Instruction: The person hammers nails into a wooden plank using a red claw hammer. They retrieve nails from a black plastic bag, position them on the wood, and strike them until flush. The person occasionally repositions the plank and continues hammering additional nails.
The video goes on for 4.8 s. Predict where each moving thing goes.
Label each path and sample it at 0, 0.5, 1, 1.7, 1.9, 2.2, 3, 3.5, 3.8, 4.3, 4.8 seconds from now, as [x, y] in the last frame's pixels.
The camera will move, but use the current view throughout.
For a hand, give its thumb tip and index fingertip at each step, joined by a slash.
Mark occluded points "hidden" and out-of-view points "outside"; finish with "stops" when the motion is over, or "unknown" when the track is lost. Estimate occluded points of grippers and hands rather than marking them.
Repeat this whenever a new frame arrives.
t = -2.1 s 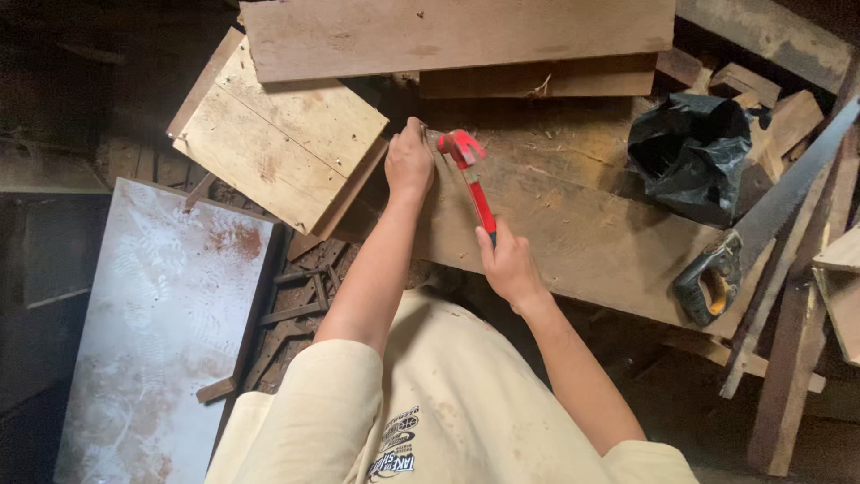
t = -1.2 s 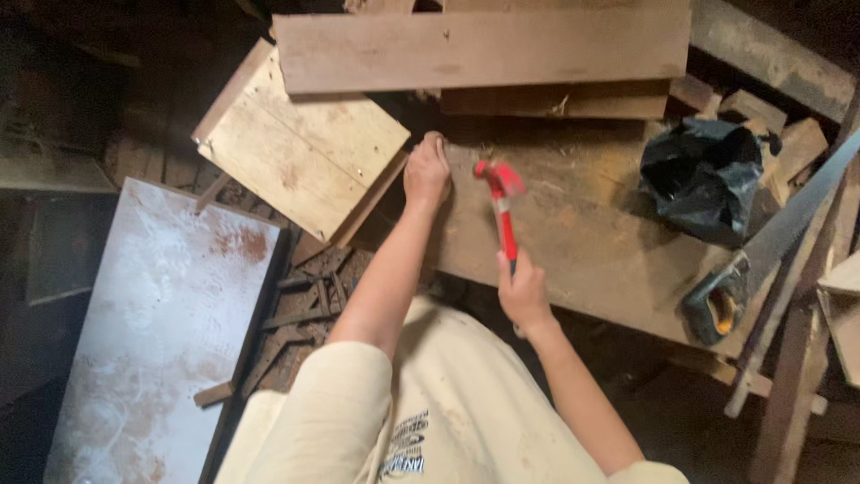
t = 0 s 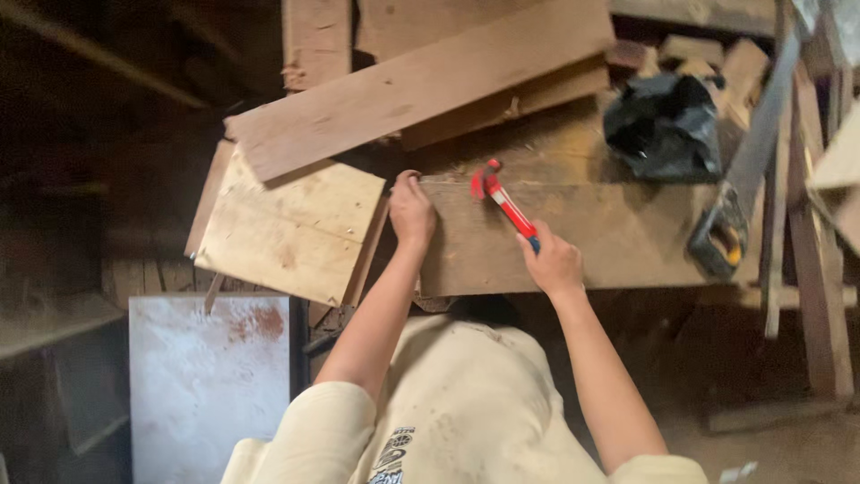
red claw hammer: [508, 207] [549, 223] [566, 216] stops
black plastic bag: [662, 128] [662, 128] [699, 163] [644, 185] [645, 183] [643, 171] [634, 175] [633, 179] [632, 178] [649, 178] [692, 161]
left hand: [413, 178]/[414, 174] [410, 183]/[407, 174] [638, 193]/[655, 179] [592, 182]/[585, 183] [595, 176]/[591, 177] [601, 170]/[595, 165] [588, 177]/[577, 182] [589, 170]/[586, 173] [578, 166]/[576, 169] [607, 168]/[607, 167] [626, 165]/[619, 168]
right hand: [520, 237]/[532, 226] [548, 259]/[563, 237] [665, 194]/[667, 182] [668, 200]/[668, 185] [668, 198]/[670, 183] [683, 188]/[684, 173] [659, 192]/[664, 177] [662, 194]/[668, 179] [674, 190]/[680, 176] [677, 194]/[685, 180] [689, 185]/[696, 170]

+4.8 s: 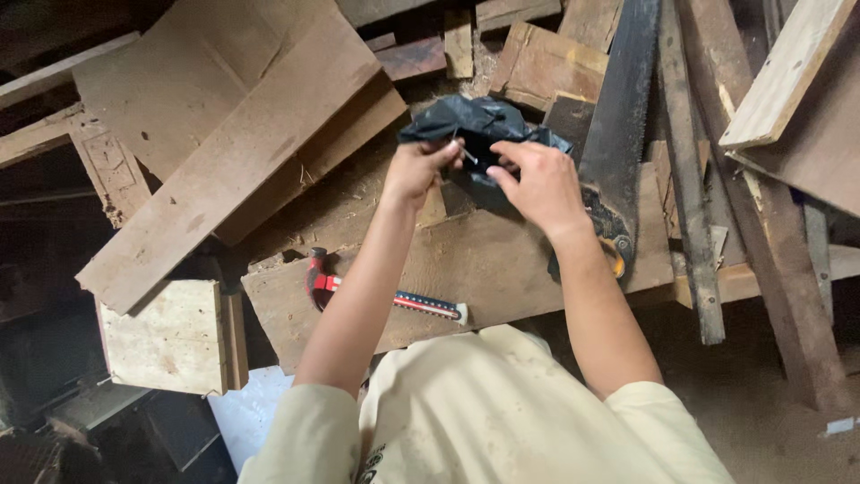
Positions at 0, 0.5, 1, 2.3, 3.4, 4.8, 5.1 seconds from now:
red claw hammer: [337, 285] [337, 285] [337, 285] [336, 300] [231, 342] [220, 358] [232, 348]
black plastic bag: [484, 141] [446, 136] stops
steel nail: [457, 140] [407, 201] [266, 277] stops
steel nail: [470, 156] [433, 200] [393, 277] hidden [344, 302] stops
left hand: [456, 147]/[459, 146] [402, 207]/[416, 202] [273, 278]/[263, 266] [266, 274]/[259, 268] [263, 278]/[257, 279] [268, 276]/[259, 275] [269, 276]/[259, 272]
right hand: [492, 172]/[495, 149] [456, 198]/[455, 190] [404, 272]/[405, 264] [415, 290]/[422, 264] [314, 334]/[323, 319] [306, 345]/[312, 328] [315, 338]/[327, 330]

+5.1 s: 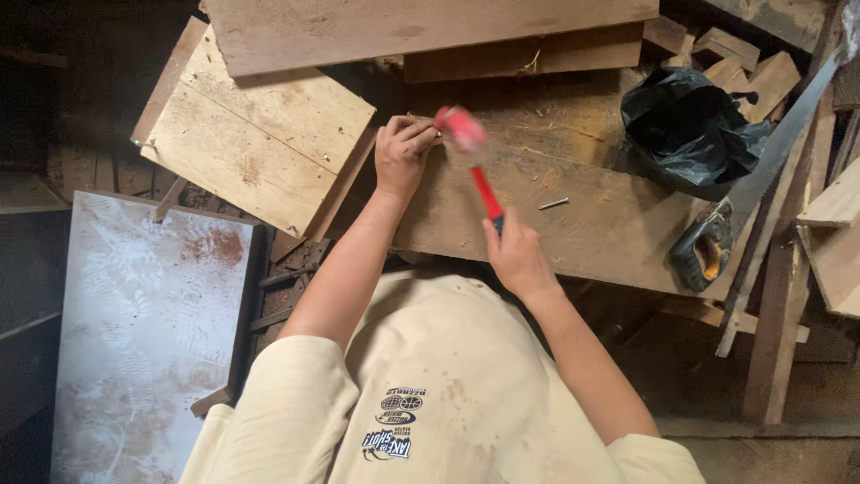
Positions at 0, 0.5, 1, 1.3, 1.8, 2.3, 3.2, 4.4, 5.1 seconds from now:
red claw hammer: [478, 175] [488, 167] [489, 176] [483, 167] [481, 173] [488, 171] [506, 160] [473, 174] [511, 155]
left hand: [438, 140]/[439, 130] [441, 141]/[438, 132] [442, 140]/[439, 134] [442, 140]/[440, 132] [441, 141]/[440, 134] [441, 142]/[440, 136] [439, 142]/[438, 135] [455, 183]/[418, 116] [447, 141]/[443, 136]
right hand: [486, 222]/[501, 221] [492, 220]/[504, 208] [493, 223]/[506, 221] [489, 221]/[502, 208] [489, 224]/[500, 213] [490, 225]/[500, 212] [490, 224]/[501, 209] [482, 226]/[497, 209] [504, 218]/[516, 206]

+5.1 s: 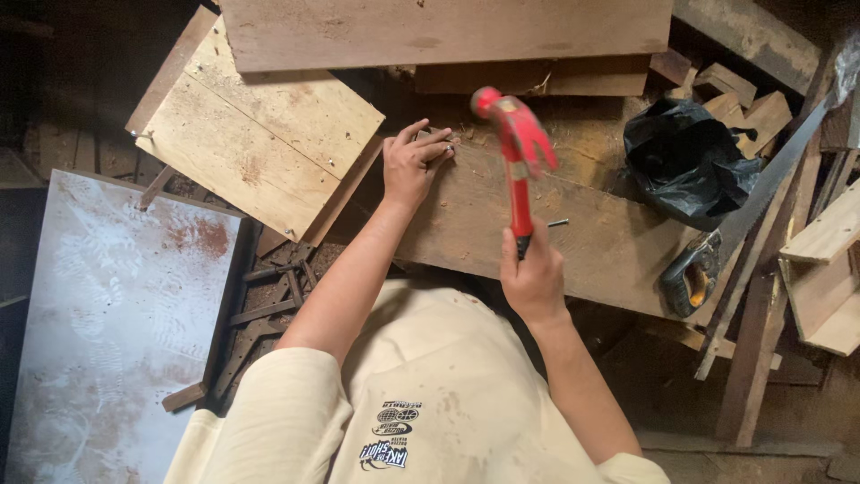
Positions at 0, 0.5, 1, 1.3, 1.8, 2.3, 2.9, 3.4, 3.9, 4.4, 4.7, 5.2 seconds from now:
red claw hammer: [517, 172] [494, 184] [517, 176] [507, 167] [542, 171] [502, 179] [480, 186] [492, 179] [485, 183] [498, 186] [596, 192] [510, 187]
left hand: [450, 151]/[446, 146] [451, 153]/[448, 148] [450, 152]/[447, 146] [449, 153]/[447, 145] [450, 151]/[448, 144] [451, 151]/[447, 144] [450, 149]/[446, 145] [448, 152]/[444, 144] [447, 171]/[430, 126] [454, 199]/[417, 126] [455, 210]/[413, 129] [457, 206]/[412, 130]
right hand: [507, 233]/[518, 222] [494, 240]/[506, 233] [500, 233]/[511, 222] [503, 230]/[517, 223] [513, 233]/[524, 224] [495, 239]/[508, 228] [489, 236]/[504, 228] [491, 233]/[507, 231] [491, 233]/[503, 222] [496, 238]/[507, 223] [538, 242]/[545, 236] [504, 241]/[513, 230]

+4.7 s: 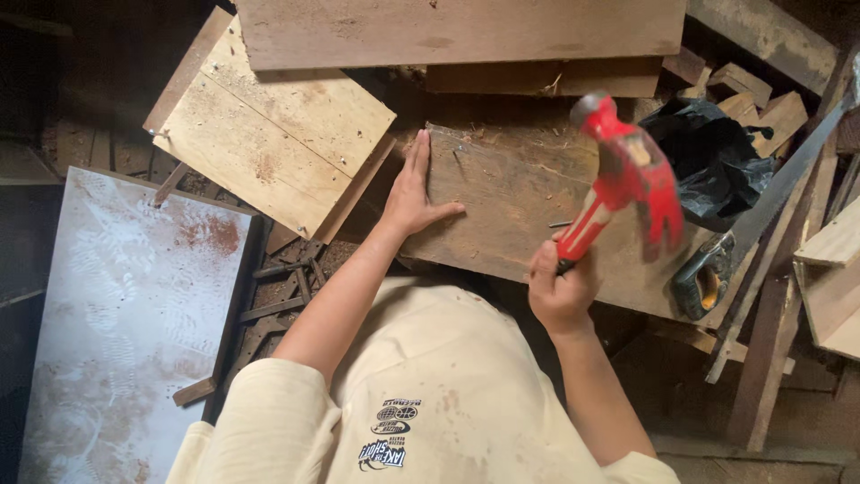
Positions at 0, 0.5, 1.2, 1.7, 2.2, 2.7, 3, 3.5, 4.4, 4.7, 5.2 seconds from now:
red claw hammer: [605, 195] [518, 188] [539, 186] [513, 190] [556, 184] [507, 192] [526, 181] [520, 185] [524, 182] [543, 170] [527, 171]
left hand: [461, 210]/[420, 128] [464, 205]/[420, 129] [477, 235]/[477, 187] [472, 225]/[463, 178] [463, 217]/[430, 165] [475, 229]/[430, 166] [474, 230]/[431, 166] [474, 229]/[432, 164] [471, 229]/[429, 165] [465, 224]/[428, 165] [447, 156]/[425, 119]
right hand: [545, 244]/[552, 238] [511, 242]/[520, 231] [525, 239]/[536, 230] [513, 240]/[524, 237] [532, 244]/[544, 237] [507, 241]/[517, 235] [518, 243]/[529, 237] [515, 238]/[527, 234] [521, 234]/[531, 224] [538, 225]/[546, 220] [522, 227]/[531, 221]

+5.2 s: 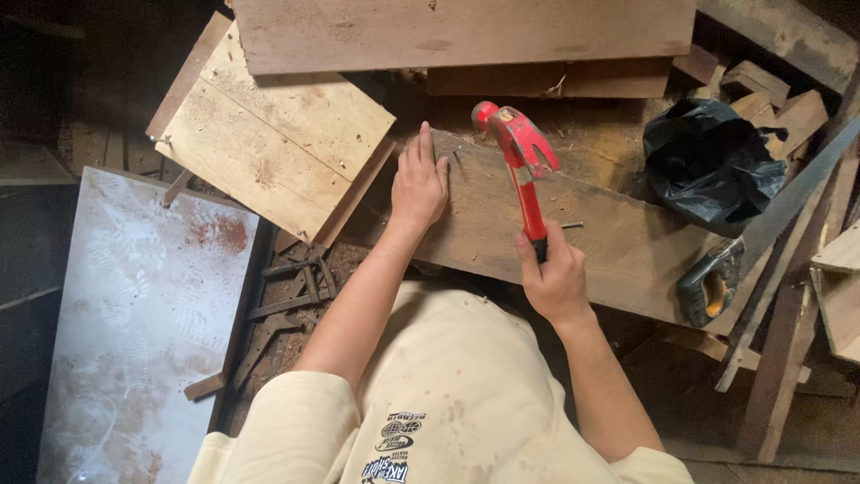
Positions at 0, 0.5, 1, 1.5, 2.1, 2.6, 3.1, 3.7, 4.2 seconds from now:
red claw hammer: [523, 177] [505, 185] [559, 175] [493, 193] [487, 195] [550, 182] [498, 190] [556, 181] [522, 178]
right hand: [517, 235]/[527, 229] [503, 231]/[516, 233] [535, 241]/[544, 227] [498, 244]/[511, 236] [499, 245]/[515, 239] [530, 242]/[543, 233] [498, 240]/[512, 244] [522, 236]/[541, 213] [517, 240]/[528, 232]

